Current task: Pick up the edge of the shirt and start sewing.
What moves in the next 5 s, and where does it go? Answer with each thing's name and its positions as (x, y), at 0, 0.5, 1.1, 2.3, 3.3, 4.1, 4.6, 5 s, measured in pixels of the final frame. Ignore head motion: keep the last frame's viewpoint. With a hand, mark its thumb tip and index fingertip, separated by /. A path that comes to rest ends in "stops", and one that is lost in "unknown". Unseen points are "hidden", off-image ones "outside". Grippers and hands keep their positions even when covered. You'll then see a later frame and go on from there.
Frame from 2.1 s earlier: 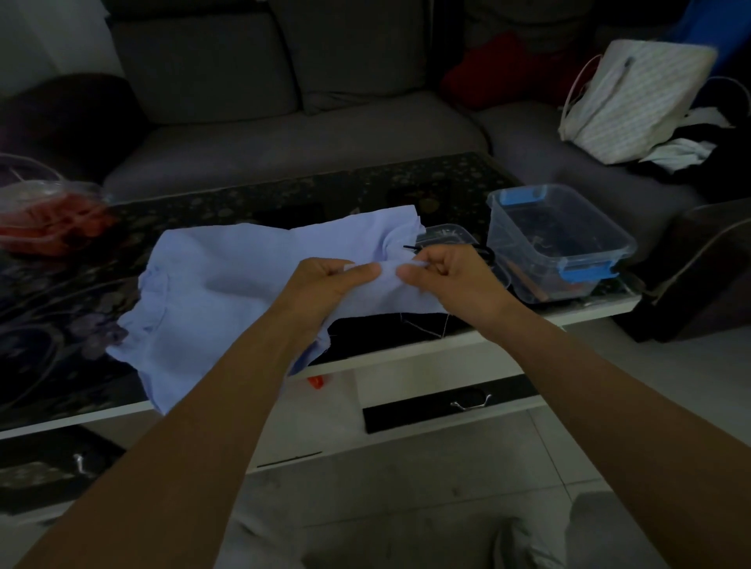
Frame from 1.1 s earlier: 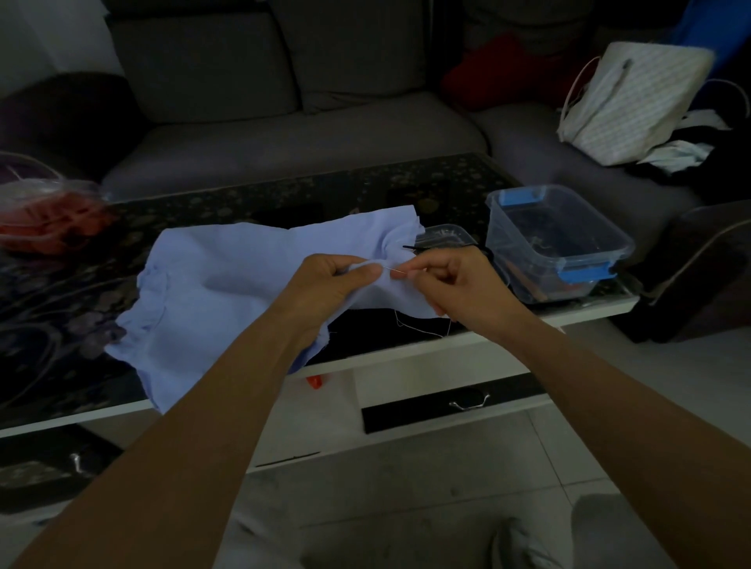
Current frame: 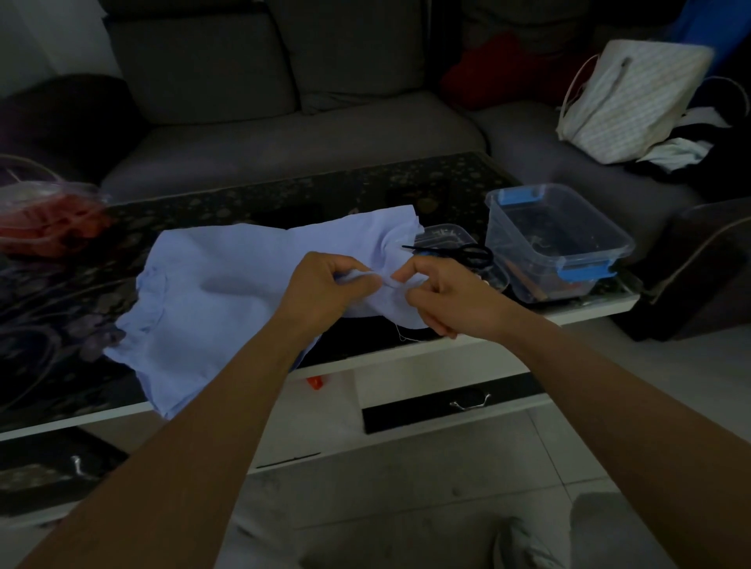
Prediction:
sewing needle with white thread: (397, 285) (395, 277) (395, 275) (390, 271) (374, 275) (385, 284) (402, 277) (387, 389)
left hand: (377, 273)/(374, 281) (373, 269)/(370, 276) (368, 268)/(371, 286) (382, 269)/(385, 297) (379, 269)/(374, 289) (369, 255)/(371, 268) (370, 261)/(373, 269) (360, 261)/(358, 267)
right hand: (410, 292)/(394, 284) (407, 283)/(384, 272) (409, 274)/(389, 278) (398, 266)/(392, 275) (378, 267)/(382, 268) (384, 284)/(385, 281) (386, 271)/(387, 272) (385, 389)/(389, 391)

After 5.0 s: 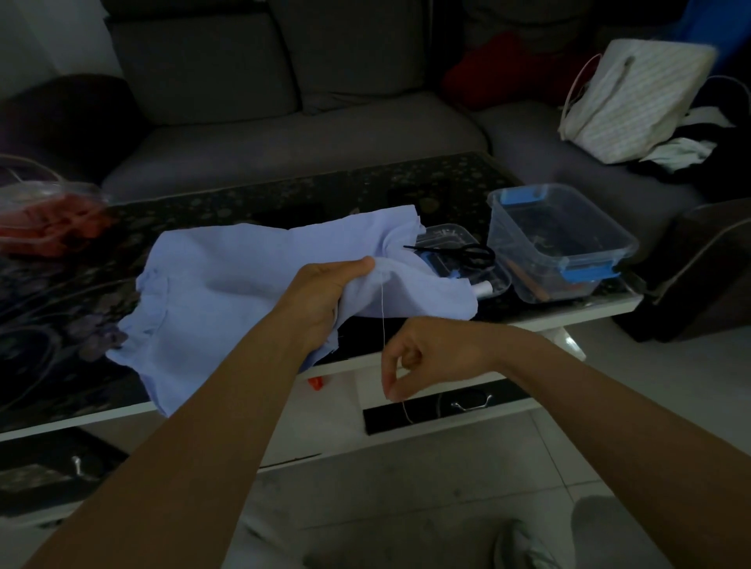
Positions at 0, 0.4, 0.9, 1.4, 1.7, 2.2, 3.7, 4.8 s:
sewing needle with white thread: (388, 391) (407, 280) (381, 328) (419, 268) (423, 263) (408, 275) (398, 284) (400, 269)
left hand: (362, 262)/(360, 267) (376, 259)/(377, 263) (371, 257)/(379, 267) (376, 272)/(377, 281) (374, 262)/(381, 277) (373, 258)/(379, 272) (385, 277)/(379, 287) (377, 260)/(373, 279)
right hand: (386, 391)/(391, 392) (377, 279)/(395, 279) (372, 327)/(382, 330) (401, 273)/(416, 287) (402, 267)/(415, 280) (415, 272)/(401, 273) (408, 288)/(410, 293) (415, 271)/(406, 290)

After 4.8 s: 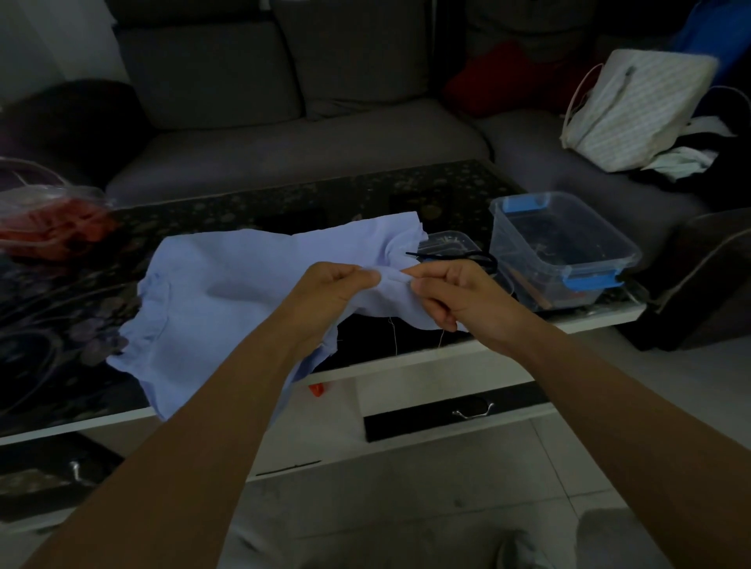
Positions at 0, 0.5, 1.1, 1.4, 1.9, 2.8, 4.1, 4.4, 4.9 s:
sewing needle with white thread: (402, 276) (399, 278) (399, 280) (396, 277) (395, 276) (378, 281) (407, 285) (379, 396) (405, 288)
left hand: (380, 268)/(375, 286) (381, 277)/(388, 290) (381, 281)/(385, 291) (388, 279)/(394, 287) (392, 280)/(400, 286) (372, 279)/(383, 291) (379, 272)/(382, 276) (374, 265)/(375, 275) (367, 251)/(385, 279)
right hand: (418, 279)/(409, 297) (415, 282)/(403, 297) (413, 283)/(400, 294) (403, 277)/(404, 289) (402, 279)/(392, 272) (381, 288)/(379, 293) (391, 268)/(394, 274) (373, 391)/(377, 393) (379, 285)/(398, 286)

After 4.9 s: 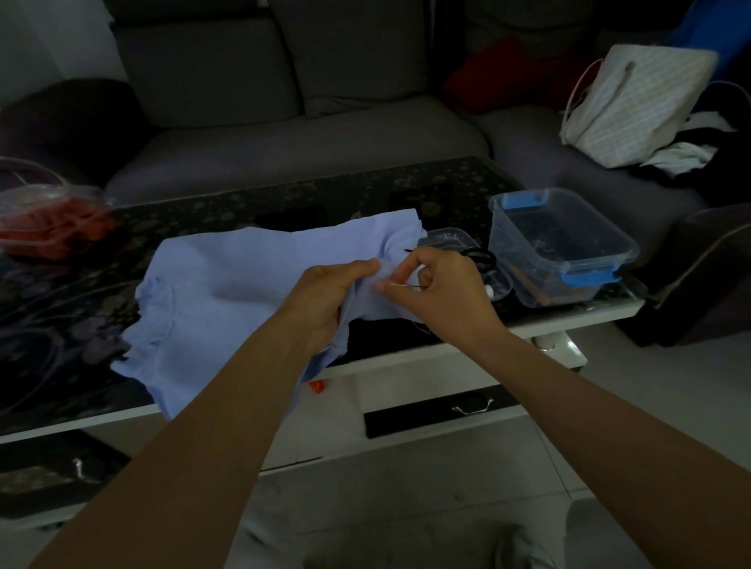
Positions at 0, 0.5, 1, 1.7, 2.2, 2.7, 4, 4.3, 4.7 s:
sewing needle with white thread: (404, 285) (386, 296) (382, 329) (423, 261) (415, 269) (418, 270) (420, 267) (420, 268) (419, 262)
left hand: (366, 249)/(384, 276) (373, 260)/(375, 267) (376, 258)/(382, 266) (357, 275)/(364, 279) (352, 269)/(362, 279) (381, 270)/(372, 284) (384, 263)/(386, 277) (392, 268)/(393, 279) (381, 263)/(389, 274)
right hand: (378, 282)/(396, 283) (374, 294)/(382, 295) (378, 329)/(382, 329) (410, 265)/(417, 283) (397, 270)/(394, 278) (399, 273)/(397, 275) (406, 269)/(403, 277) (406, 269)/(405, 278) (428, 268)/(412, 262)

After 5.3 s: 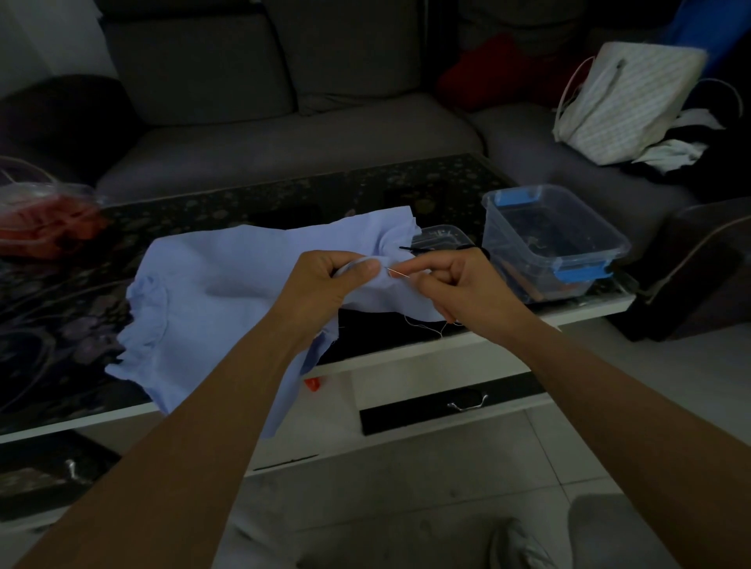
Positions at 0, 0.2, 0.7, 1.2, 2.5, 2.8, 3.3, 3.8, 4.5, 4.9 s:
sewing needle with white thread: (399, 273) (402, 277) (396, 282) (391, 277) (390, 271) (387, 268) (384, 266) (383, 266) (335, 251) (356, 260)
left hand: (374, 259)/(382, 270) (374, 261)/(381, 274) (375, 269)/(378, 278) (374, 268)/(376, 274) (370, 266)/(382, 280) (368, 262)/(379, 278) (373, 265)/(384, 278) (380, 265)/(387, 275) (326, 242)/(326, 258) (342, 248)/(340, 261)
right hand: (413, 273)/(392, 269) (413, 276)/(392, 273) (410, 290)/(399, 282) (403, 279)/(396, 278) (408, 273)/(392, 283) (405, 272)/(387, 271) (394, 265)/(394, 276) (390, 267)/(381, 265) (438, 319)/(438, 329) (457, 287)/(452, 276)

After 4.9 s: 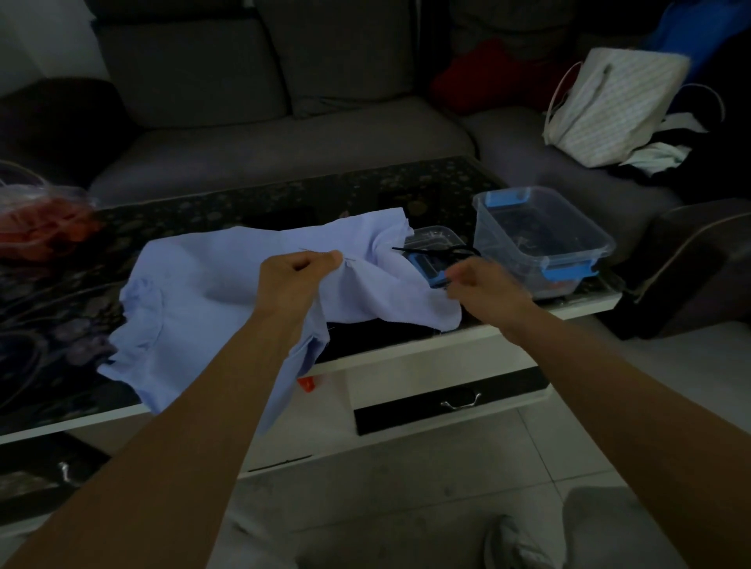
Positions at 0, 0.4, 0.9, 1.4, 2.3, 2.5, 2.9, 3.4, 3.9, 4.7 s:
sewing needle with white thread: (349, 259) (372, 271) (370, 268) (360, 268) (363, 338) (369, 288) (383, 270) (369, 346) (386, 270) (370, 346)
left hand: (335, 248)/(333, 261) (362, 262)/(362, 278) (362, 264)/(358, 293) (366, 262)/(367, 284) (343, 257)/(348, 266) (352, 265)/(363, 266) (352, 263)/(363, 267) (343, 254)/(347, 262) (360, 260)/(364, 264) (355, 255)/(360, 259)
right hand: (448, 286)/(443, 275) (377, 272)/(374, 270) (378, 271)/(373, 271) (368, 272)/(369, 267) (369, 346)/(369, 345) (371, 284)/(374, 286) (373, 268)/(376, 275) (365, 353)/(369, 353) (369, 265)/(376, 269) (365, 346)/(371, 348)

